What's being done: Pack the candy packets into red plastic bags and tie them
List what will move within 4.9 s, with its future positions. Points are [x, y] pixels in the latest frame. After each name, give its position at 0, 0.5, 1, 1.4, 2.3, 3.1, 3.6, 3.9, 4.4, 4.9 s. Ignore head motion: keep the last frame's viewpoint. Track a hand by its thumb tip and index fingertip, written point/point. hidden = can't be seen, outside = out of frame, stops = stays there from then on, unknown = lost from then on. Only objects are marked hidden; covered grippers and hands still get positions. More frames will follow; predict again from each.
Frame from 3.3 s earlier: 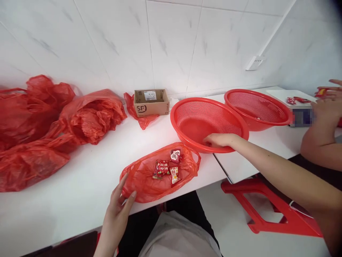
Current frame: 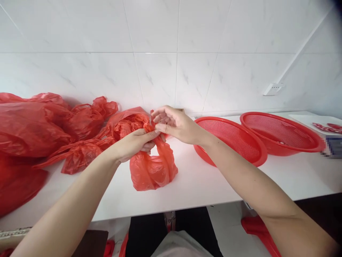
red plastic bag: [153, 167] [152, 167] [156, 164] [161, 170] [159, 166] [160, 164] [157, 164] [164, 162] [164, 163] [161, 165]
left hand: [163, 131]/[155, 145] [154, 127]/[158, 142] [149, 147]/[157, 146] [150, 148]/[154, 147] [145, 157]/[146, 161] [142, 159]/[143, 163] [131, 164]/[133, 166] [158, 155]/[156, 149] [158, 155]/[159, 156] [155, 154]/[156, 155]
right hand: [157, 129]/[152, 122] [162, 136]/[159, 128] [161, 136]/[154, 132] [166, 135]/[168, 142] [169, 149]/[171, 152] [174, 149]/[175, 151] [176, 146]/[176, 149] [176, 145]/[176, 146] [172, 147]/[176, 141] [166, 153]/[165, 155]

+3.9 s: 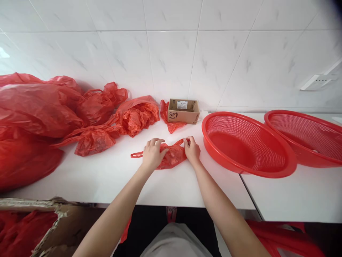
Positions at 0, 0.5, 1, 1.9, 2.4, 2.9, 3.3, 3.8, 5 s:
red plastic bag: [170, 156] [170, 157] [167, 159] [169, 158] [167, 160] [166, 159] [170, 162] [112, 153] [86, 151]
left hand: [164, 148]/[163, 142] [165, 148]/[165, 149] [161, 147]/[163, 148] [164, 151]/[163, 152] [163, 151]/[162, 149] [164, 158]/[163, 146] [166, 162]/[165, 151] [99, 145]/[101, 143] [85, 138]/[93, 134]
right hand: [185, 140]/[185, 141] [181, 141]/[184, 136] [173, 147]/[172, 149] [176, 148]/[176, 149] [170, 159]/[172, 145] [170, 158]/[168, 149] [171, 160]/[171, 157] [177, 147]/[177, 149] [176, 148]/[177, 151]

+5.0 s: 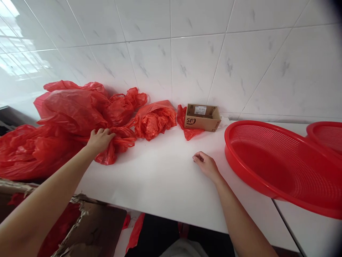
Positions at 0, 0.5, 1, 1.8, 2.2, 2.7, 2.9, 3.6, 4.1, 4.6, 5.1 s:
red plastic bag: hidden hidden hidden [174, 132] [171, 133] [191, 222] [239, 233] [202, 208] [188, 198] [179, 196] [169, 194]
red plastic colander basket: [327, 141] [327, 141] [327, 141] [327, 141] [327, 141] [327, 141] [327, 141] outside outside [211, 167] [288, 164]
left hand: [108, 138]/[114, 135] [153, 134]/[153, 123] [144, 121]/[146, 118] [168, 139]/[168, 131] [163, 143]/[166, 135] [157, 136]/[157, 125] [177, 145]/[168, 127] unknown
right hand: [194, 157]/[195, 160] [195, 158]/[194, 160] [195, 157]/[194, 161] [195, 157]/[193, 158] [179, 145]/[176, 142] [203, 207]/[200, 204] [243, 212]/[239, 208] outside outside [241, 203]/[225, 203] [260, 182]/[245, 164]

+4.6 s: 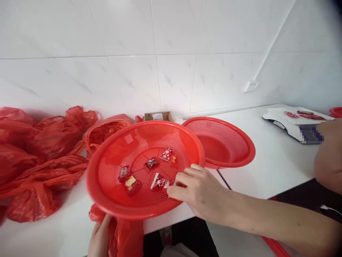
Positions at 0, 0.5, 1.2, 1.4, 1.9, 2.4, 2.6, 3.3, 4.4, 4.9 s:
red plastic bag: [144, 207] [134, 211] [148, 187] [150, 180] [156, 186] [157, 192] [154, 194] [175, 213] [173, 189] [172, 191]
red plastic colander basket: [146, 168] [210, 145] [215, 143] stops
red and white candy packet: [160, 183] [160, 183] [160, 183] [160, 183] [160, 183] [160, 183] [160, 183] [197, 151] [176, 186] [176, 186]
red and yellow candy packet: [132, 185] [132, 185] [132, 185] [132, 185] [132, 185] [132, 185] [132, 185] [132, 185] [132, 185] [189, 141]
small dark red candy packet: [124, 173] [124, 173] [124, 173] [124, 173] [124, 173] [124, 173] [124, 173] [124, 173] [124, 173] [150, 169]
right hand: [183, 187]/[173, 192] [202, 164]/[192, 154] [182, 158]/[183, 155] [184, 158]/[185, 154] [183, 188]/[178, 195] [162, 195]/[154, 197] [181, 195]/[169, 187] [201, 158]/[196, 153] [192, 137]/[186, 131] [189, 142]/[189, 141]

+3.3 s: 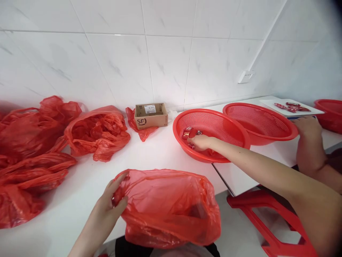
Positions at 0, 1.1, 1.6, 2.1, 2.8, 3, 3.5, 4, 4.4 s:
red plastic bag: [170, 207] [167, 184] [167, 186] [166, 186] [164, 188] [163, 188] [162, 187] [163, 186] [163, 189]
red and white candy packet: [191, 144] [170, 182] stops
red and yellow candy packet: [185, 135] [185, 135] [184, 134] [171, 147] [163, 161] [162, 177] [151, 188] stops
small dark red candy packet: [188, 129] [188, 129] [182, 139] [170, 160] [153, 193] stops
red candy packet with white spots: [213, 146] [213, 146] [213, 146] [213, 146] [213, 146] [213, 146] [214, 143] [212, 141] [164, 159]
left hand: [126, 191]/[127, 171] [138, 189]/[138, 168] [137, 193]/[135, 175] [136, 190]/[132, 168] [133, 197]/[128, 172] [133, 198]/[129, 173] [133, 201]/[129, 175] [133, 200]/[129, 175] [135, 199]/[128, 173]
right hand: [195, 150]/[190, 146] [186, 129]/[181, 123] [183, 135]/[183, 134] [168, 156]/[168, 154] [161, 172]/[165, 177] [161, 180]/[162, 174] [209, 145]/[208, 135] [213, 146]/[211, 141] [168, 167]/[166, 158]

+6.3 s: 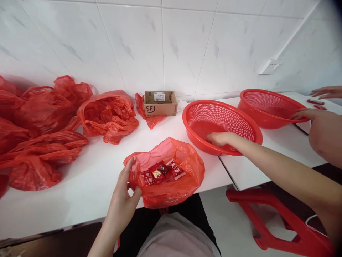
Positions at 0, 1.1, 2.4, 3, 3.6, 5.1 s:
red plastic bag: [167, 173] [165, 179] [156, 177] [134, 158] [132, 169] [148, 159]
left hand: [139, 183]/[132, 158] [130, 181]/[125, 169] [122, 181]/[122, 159] [94, 167]/[77, 140] [25, 136]/[32, 129] [130, 144]/[143, 137]

